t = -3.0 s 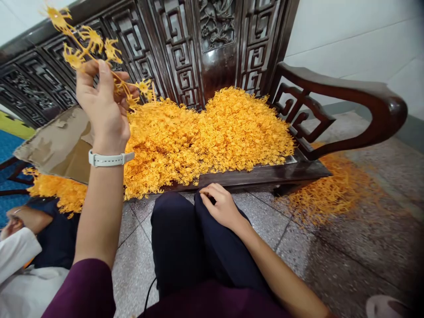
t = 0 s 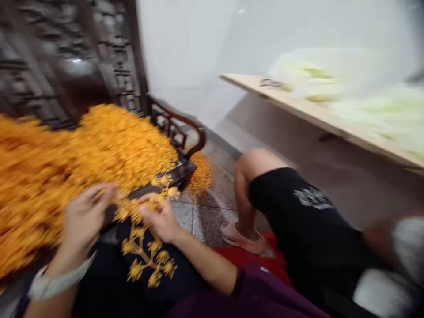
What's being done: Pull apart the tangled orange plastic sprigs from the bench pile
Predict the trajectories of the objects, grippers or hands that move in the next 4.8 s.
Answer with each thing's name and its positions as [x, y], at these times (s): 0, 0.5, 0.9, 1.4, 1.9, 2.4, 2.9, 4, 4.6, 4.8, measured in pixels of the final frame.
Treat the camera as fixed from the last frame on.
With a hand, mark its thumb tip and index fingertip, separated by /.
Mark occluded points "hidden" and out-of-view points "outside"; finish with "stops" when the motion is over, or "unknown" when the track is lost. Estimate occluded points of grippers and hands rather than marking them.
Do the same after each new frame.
orange plastic flower sprig: [146, 231] [130, 236] [144, 230] [148, 233] [144, 204] [128, 212] [125, 217] [120, 219] [96, 255] [80, 284]
right hand: [137, 211]/[140, 205] [120, 224]/[132, 214] [136, 215]/[142, 212] [142, 214]/[146, 209] [151, 187]/[145, 190] [153, 183]/[157, 184] [153, 182]/[158, 184] [143, 183]/[142, 187] [169, 164]/[173, 173] [152, 204]/[153, 199]

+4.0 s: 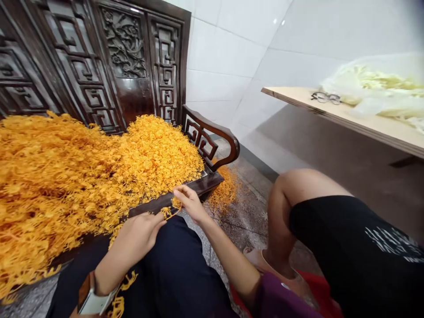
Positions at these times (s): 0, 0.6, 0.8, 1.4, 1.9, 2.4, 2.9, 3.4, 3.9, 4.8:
orange plastic flower sprig: [156, 221] [135, 251] [121, 276] [126, 266] [134, 257] [142, 262] [108, 288] [122, 267] [128, 262] [133, 256]
left hand: [161, 221]/[160, 228] [154, 225]/[152, 233] [148, 213]/[148, 219] [149, 209]/[148, 217] [155, 209]/[157, 214] [162, 213]/[161, 220] [136, 206]/[138, 214] [144, 204]/[145, 213] [149, 204]/[149, 210] [147, 205]/[146, 214]
right hand: [179, 189]/[176, 193] [204, 174]/[205, 183] [189, 213]/[187, 208] [155, 136]/[155, 134] [165, 183]/[174, 186] [174, 170]/[183, 181] [184, 183]/[189, 191] [156, 121]/[157, 133] [152, 166]/[153, 172] [181, 230]/[172, 228]

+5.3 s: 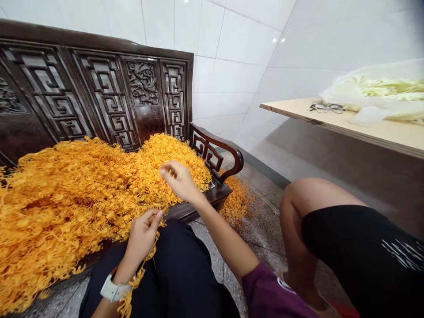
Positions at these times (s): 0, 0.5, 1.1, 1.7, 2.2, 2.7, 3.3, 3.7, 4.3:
orange plastic flower sprig: [146, 261] [159, 240] [148, 256] [148, 267] [154, 272] [157, 243] [166, 251] [185, 254] [201, 245]
left hand: [162, 214]/[164, 217] [165, 221]/[171, 212] [163, 220]/[166, 214] [167, 222]/[174, 217] [167, 229]/[176, 221] [166, 218]/[169, 215] [164, 213]/[165, 199] [167, 212]/[168, 206] [143, 169]/[137, 172]
right hand: [161, 172]/[161, 172] [173, 207]/[173, 210] [228, 291]/[223, 302] [164, 206]/[169, 211] [197, 183]/[196, 189] unknown

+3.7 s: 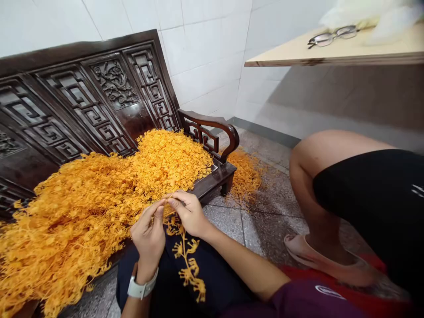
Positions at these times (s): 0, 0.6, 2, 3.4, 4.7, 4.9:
orange plastic flower sprig: [182, 243] [198, 231] [204, 185] [195, 197] [175, 210] [181, 209]
left hand: [160, 208]/[161, 202] [125, 174]/[124, 177] [171, 174]/[175, 177] [180, 178]/[179, 183] [132, 173]/[145, 179] [161, 193]/[163, 186]
right hand: [170, 197]/[166, 203] [191, 205]/[186, 212] [206, 175]/[202, 179] [201, 183]/[203, 185] [183, 191]/[187, 193] [187, 186]/[189, 188]

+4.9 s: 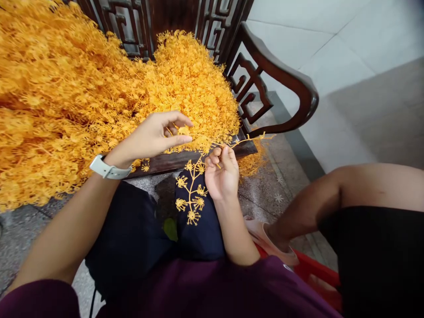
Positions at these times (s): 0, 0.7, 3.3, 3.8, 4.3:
orange plastic flower sprig: [200, 168] [184, 167] [191, 172] [197, 171] [199, 165]
left hand: [194, 139]/[192, 128] [170, 101]/[168, 112] [117, 81]/[112, 89] unknown
right hand: [224, 145]/[224, 149] [196, 153]/[201, 154] [211, 154]/[215, 158] [215, 149]/[216, 153] [216, 144]/[214, 149]

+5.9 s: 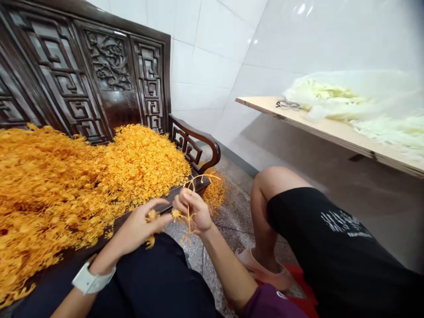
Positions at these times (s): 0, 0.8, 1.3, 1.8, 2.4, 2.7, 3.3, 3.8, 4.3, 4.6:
orange plastic flower sprig: [180, 212] [181, 232] [187, 222] [183, 217] [209, 220] [199, 234] [192, 228] [181, 210] [177, 215] [166, 219]
small orange plastic flower piece: hidden hidden hidden hidden [119, 213] [139, 216] hidden hidden hidden hidden
left hand: [168, 212]/[168, 207] [170, 240]/[168, 244] [171, 230]/[167, 238] [170, 222]/[163, 237] [120, 203]/[128, 205] [149, 214]/[148, 213] [160, 182]/[161, 178] [176, 216]/[176, 200] [172, 200]/[168, 205] [159, 186]/[157, 192]
right hand: [185, 190]/[189, 202] [180, 233]/[190, 231] [185, 227]/[192, 226] [184, 224]/[188, 222] [207, 210]/[214, 215] [194, 220]/[201, 225] [186, 217]/[189, 225] [177, 212]/[174, 213] [175, 213]/[169, 210] [167, 216]/[161, 212]

